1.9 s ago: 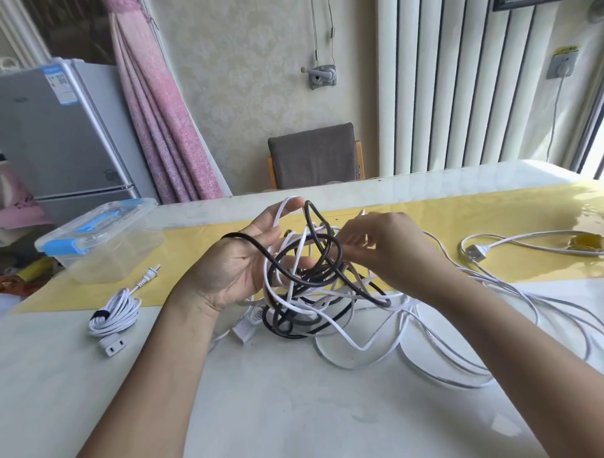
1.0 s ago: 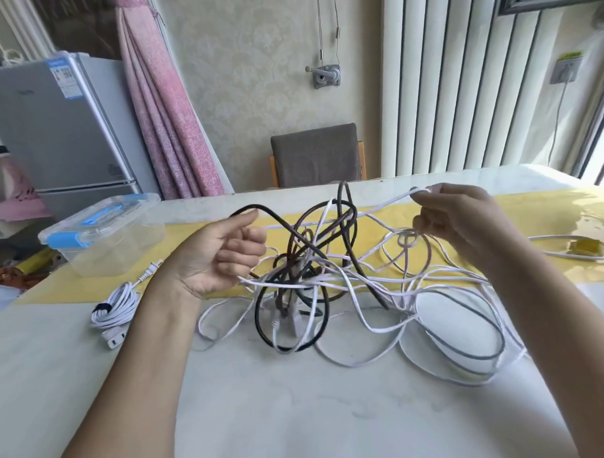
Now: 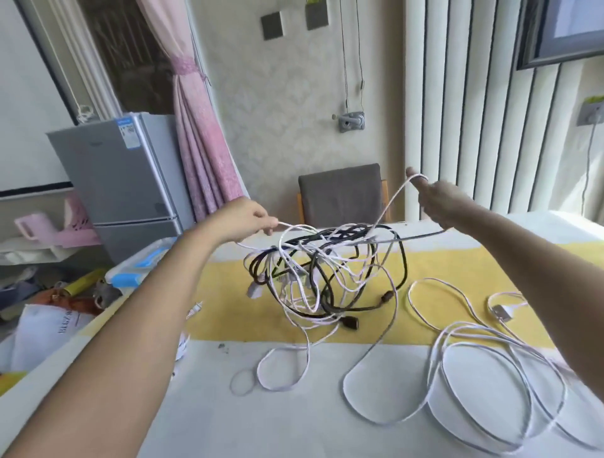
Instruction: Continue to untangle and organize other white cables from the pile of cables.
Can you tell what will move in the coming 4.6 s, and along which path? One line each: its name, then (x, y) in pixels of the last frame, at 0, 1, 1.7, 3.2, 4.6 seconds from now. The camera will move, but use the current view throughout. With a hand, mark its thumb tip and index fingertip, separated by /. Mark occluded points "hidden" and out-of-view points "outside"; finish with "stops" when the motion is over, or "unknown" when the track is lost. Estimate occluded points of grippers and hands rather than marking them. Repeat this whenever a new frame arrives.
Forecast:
tangle of black and white cables: (319, 272) (306, 277) (302, 305) (309, 302) (290, 293)
long white extension cord: (477, 364) (480, 353) (476, 368) (476, 358) (486, 344)
left hand: (274, 222)/(267, 236) (236, 217)/(240, 213) (284, 296)/(267, 304) (310, 275)/(294, 283) (328, 302)/(315, 310)
right hand: (408, 172)/(421, 211) (436, 224)/(444, 220) (350, 215)/(380, 221) (442, 214)/(432, 223) (353, 313)/(356, 314)

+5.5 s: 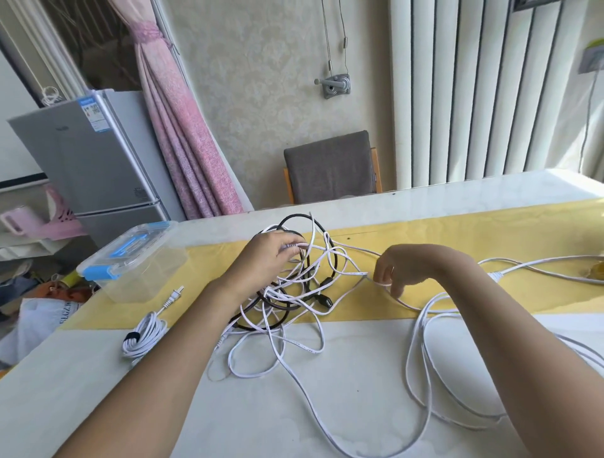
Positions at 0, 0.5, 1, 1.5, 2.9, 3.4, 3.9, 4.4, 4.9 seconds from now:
tangle of black and white cables: (291, 279) (289, 280) (270, 274) (268, 277) (254, 291) (295, 288) (291, 299) (291, 291) (296, 290)
long white extension cord: (458, 345) (458, 345) (458, 345) (458, 345) (513, 358) (499, 328) (509, 357) (494, 355) (476, 335)
left hand: (297, 246)/(309, 244) (301, 232)/(301, 222) (368, 256)/(364, 259) (404, 315)/(387, 270) (301, 334)/(315, 330) (322, 284)/(313, 280) (316, 311)/(298, 316) (276, 238)/(245, 211) (271, 272)/(245, 248)
right hand: (393, 296)/(379, 288) (363, 229)/(352, 250) (468, 119)/(458, 132) (461, 120)/(443, 126) (361, 307)/(341, 319) (542, 225)/(525, 220) (339, 292)/(342, 312) (345, 260)/(357, 286) (426, 250)/(430, 266)

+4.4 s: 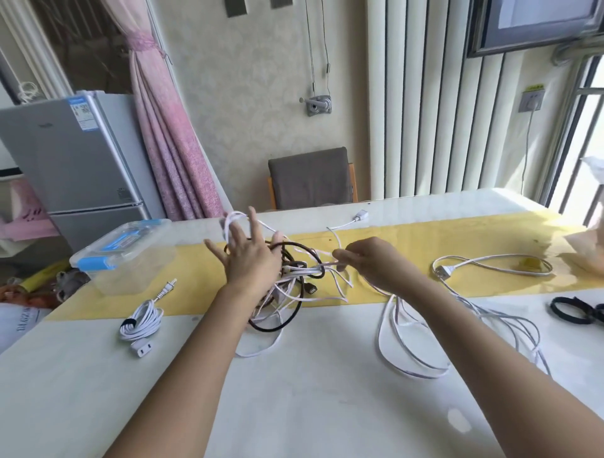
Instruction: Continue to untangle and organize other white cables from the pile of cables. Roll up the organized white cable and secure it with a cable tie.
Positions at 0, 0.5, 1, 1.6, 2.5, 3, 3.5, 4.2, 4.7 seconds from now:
tangle of black and white cables: (283, 279) (287, 279) (278, 276) (230, 249) (261, 280) (261, 280) (250, 281) (248, 302) (237, 306)
long white extension cord: (444, 316) (433, 310) (453, 314) (431, 301) (442, 307) (453, 309) (425, 314) (450, 306) (437, 314)
left hand: (273, 231)/(245, 207) (267, 261)/(243, 240) (291, 322)/(317, 326) (196, 266)/(210, 244) (280, 306)/(279, 318) (268, 308)/(275, 319) (236, 305)/(239, 299) (260, 278)/(249, 269) (243, 336)/(239, 335)
right hand: (332, 248)/(341, 270) (395, 243)/(398, 257) (304, 266)/(317, 281) (458, 117)/(437, 145) (304, 285)/(315, 268) (306, 276)/(304, 265) (362, 144)/(357, 164) (273, 283)/(273, 277) (242, 341)/(246, 340)

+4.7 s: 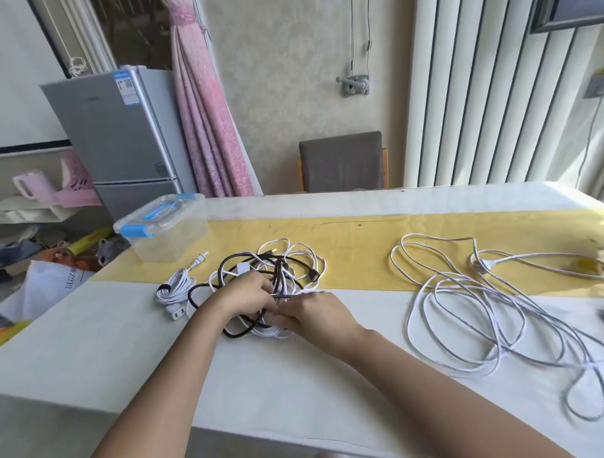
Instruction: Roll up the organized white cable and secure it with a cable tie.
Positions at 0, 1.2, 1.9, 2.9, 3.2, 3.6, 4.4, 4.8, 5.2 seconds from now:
tangle of black and white cables: (266, 281) (278, 251) (314, 281) (284, 281) stops
long white extension cord: (477, 307) (488, 305) (459, 306) (460, 298) (460, 298) (480, 296) (455, 301) (447, 297) (470, 300)
left hand: (270, 311)/(266, 309) (290, 267)/(280, 230) (322, 267)/(302, 249) (348, 253)/(369, 231) (324, 213)/(335, 204) (334, 208)/(352, 202) (386, 274)/(390, 298) unknown
right hand: (270, 315)/(274, 314) (356, 239)/(349, 248) (428, 210)/(418, 219) (411, 223)/(391, 222) (388, 252)/(368, 252) (362, 278)/(348, 272) (437, 235)/(436, 242) (426, 241)/(426, 245) (385, 275)/(376, 280)

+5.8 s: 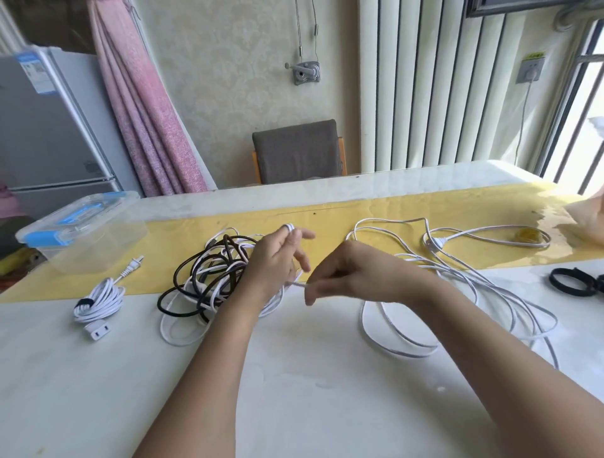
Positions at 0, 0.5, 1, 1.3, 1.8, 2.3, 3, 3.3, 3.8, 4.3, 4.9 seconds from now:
long white extension cord: (420, 288) (396, 283) (402, 281) (413, 282) (407, 293) (398, 283) (415, 281) (420, 281) (400, 282) (401, 271) (413, 278)
left hand: (295, 228)/(313, 239) (322, 252)/(312, 291) (254, 210)/(278, 195) (248, 209)/(261, 200) (311, 235)/(322, 261) (334, 231)/(315, 261) (276, 209)/(289, 203) (308, 232)/(319, 245) (330, 234)/(320, 269) (254, 199)/(257, 199) (292, 213)/(304, 234)
right hand: (305, 291)/(310, 303) (373, 197)/(371, 198) (346, 227)/(341, 231) (309, 276)/(311, 276) (316, 261)/(323, 272) (390, 190)/(401, 211) (311, 265)/(315, 276) (313, 282)/(306, 281) (385, 196)/(380, 191) (336, 251)/(339, 254) (306, 287)/(300, 279)

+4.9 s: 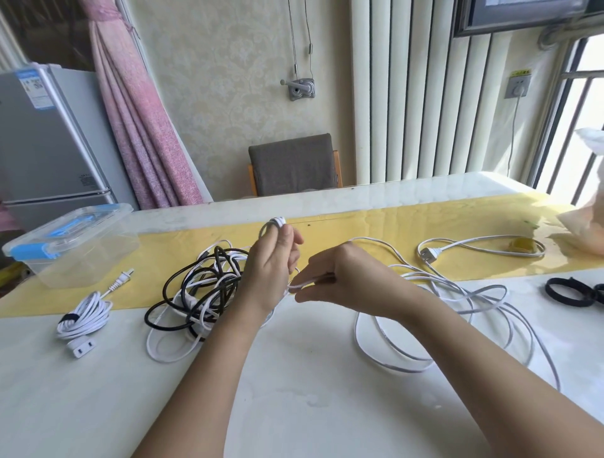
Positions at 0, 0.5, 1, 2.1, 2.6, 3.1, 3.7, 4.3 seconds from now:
long white extension cord: (406, 288) (389, 289) (380, 279) (368, 276) (368, 275) (357, 271) (341, 264) (342, 272)
left hand: (283, 222)/(295, 244) (327, 242)/(313, 293) (265, 210)/(265, 216) (307, 231)/(300, 260) (258, 213)/(262, 212) (312, 253)/(307, 275) (272, 214)/(272, 230) (268, 214)/(281, 237)
right hand: (297, 299)/(291, 291) (382, 192)/(379, 182) (345, 244)/(342, 243) (369, 218)/(363, 218) (302, 278)/(330, 281) (346, 246)/(327, 251) (355, 242)/(358, 247) (289, 305)/(301, 311)

